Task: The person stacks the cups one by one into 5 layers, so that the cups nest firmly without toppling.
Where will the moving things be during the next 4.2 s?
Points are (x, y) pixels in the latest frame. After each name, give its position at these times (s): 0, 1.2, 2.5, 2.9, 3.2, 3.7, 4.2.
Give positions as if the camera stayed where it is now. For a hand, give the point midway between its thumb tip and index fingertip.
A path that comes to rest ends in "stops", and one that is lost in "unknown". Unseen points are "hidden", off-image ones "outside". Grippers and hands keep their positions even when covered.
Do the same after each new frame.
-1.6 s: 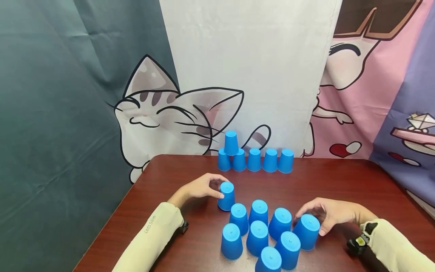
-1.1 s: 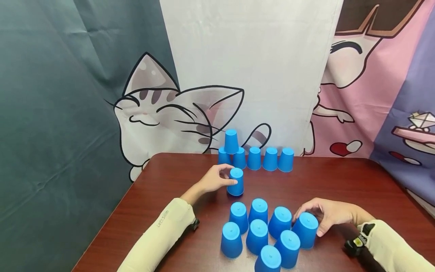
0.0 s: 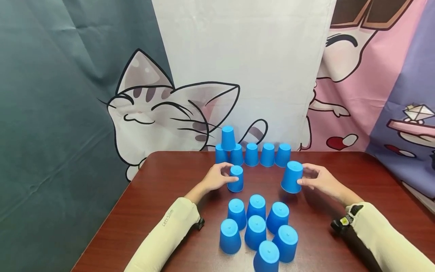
blue plastic cup: (236, 179) (238, 181) (237, 180) (237, 180) (237, 180) (239, 180) (247, 182)
blue plastic cup: (292, 177) (261, 145) (247, 138) stops
left hand: (236, 172) (237, 175) (236, 175) (236, 176) (235, 176) (233, 178) (237, 181)
right hand: (298, 174) (266, 143) (250, 136) (251, 138) (254, 142) (257, 161) (252, 174)

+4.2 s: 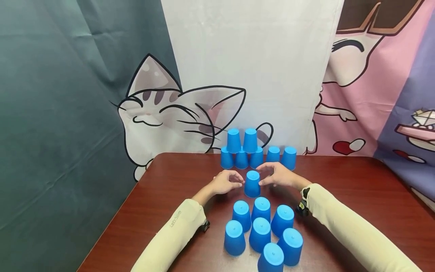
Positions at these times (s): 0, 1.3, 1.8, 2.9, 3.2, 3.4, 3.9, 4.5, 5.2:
blue plastic cup: (252, 184) (266, 162) (272, 143) (267, 141) stops
blue plastic cup: (241, 215) (241, 215) (241, 215) (241, 215) (241, 215) (241, 215) (242, 213) (240, 207) (241, 197)
left hand: (242, 183) (241, 196) (241, 207) (239, 213) (239, 213) (240, 213) (240, 212) (240, 204) (239, 193)
right hand: (257, 177) (270, 155) (276, 136) (271, 136) (275, 139) (280, 144) (286, 175) (288, 210) (284, 216)

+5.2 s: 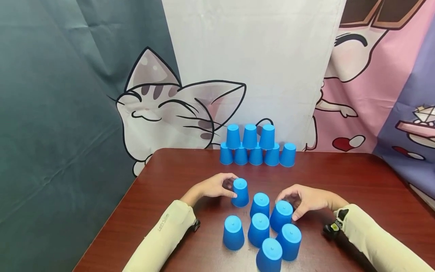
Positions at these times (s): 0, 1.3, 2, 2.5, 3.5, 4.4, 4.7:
blue plastic cup: (281, 215) (287, 171) (290, 151) (288, 137) (284, 137) stops
right hand: (284, 212) (294, 166) (296, 145) (294, 131) (292, 135) (288, 162) (285, 168)

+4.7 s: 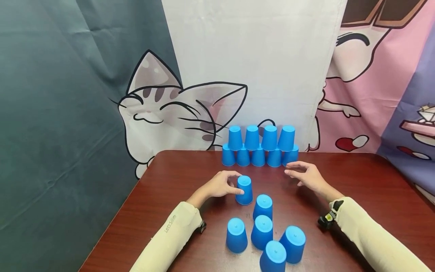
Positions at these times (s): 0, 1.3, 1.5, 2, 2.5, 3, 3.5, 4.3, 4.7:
blue plastic cup: (244, 190) (242, 156) (243, 146) (246, 122) (245, 118) stops
left hand: (244, 185) (239, 149) (239, 139) (243, 115) (243, 111) (241, 112) (241, 117) (234, 122) (236, 137)
right hand: (288, 169) (283, 178) (282, 178) (284, 179) (286, 178) (287, 179) (287, 180) stops

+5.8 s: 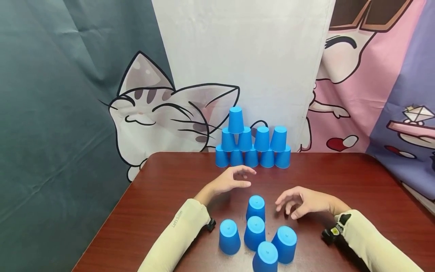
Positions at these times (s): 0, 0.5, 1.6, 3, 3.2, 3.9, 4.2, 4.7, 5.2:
blue plastic cup: (285, 244) (285, 244) (288, 239) (279, 178) (279, 173) (269, 149) (262, 132) (256, 122) (255, 119)
blue plastic cup: (256, 208) (256, 208) (257, 207) (257, 207) (256, 205) (257, 205) (256, 203) (255, 199) (252, 193)
left hand: (253, 178) (255, 190) (257, 200) (256, 203) (256, 201) (256, 200) (255, 198) (254, 193) (252, 187)
right hand: (284, 211) (288, 225) (288, 233) (283, 173) (283, 168) (273, 144) (267, 127) (261, 117) (260, 115)

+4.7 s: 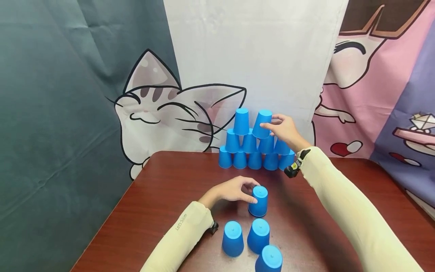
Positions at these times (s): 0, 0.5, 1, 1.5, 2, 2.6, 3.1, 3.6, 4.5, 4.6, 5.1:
blue plastic cup: (259, 201) (256, 195) (254, 191) (252, 187) (250, 184) (251, 174) (269, 153) (282, 135) (288, 122) stops
left hand: (259, 195) (256, 189) (254, 185) (251, 181) (250, 177) (251, 168) (268, 145) (281, 127) (289, 114) stops
right hand: (267, 119) (266, 117) (263, 117) (269, 120) (272, 151) (269, 212) (272, 217) (277, 220) (281, 223) stops

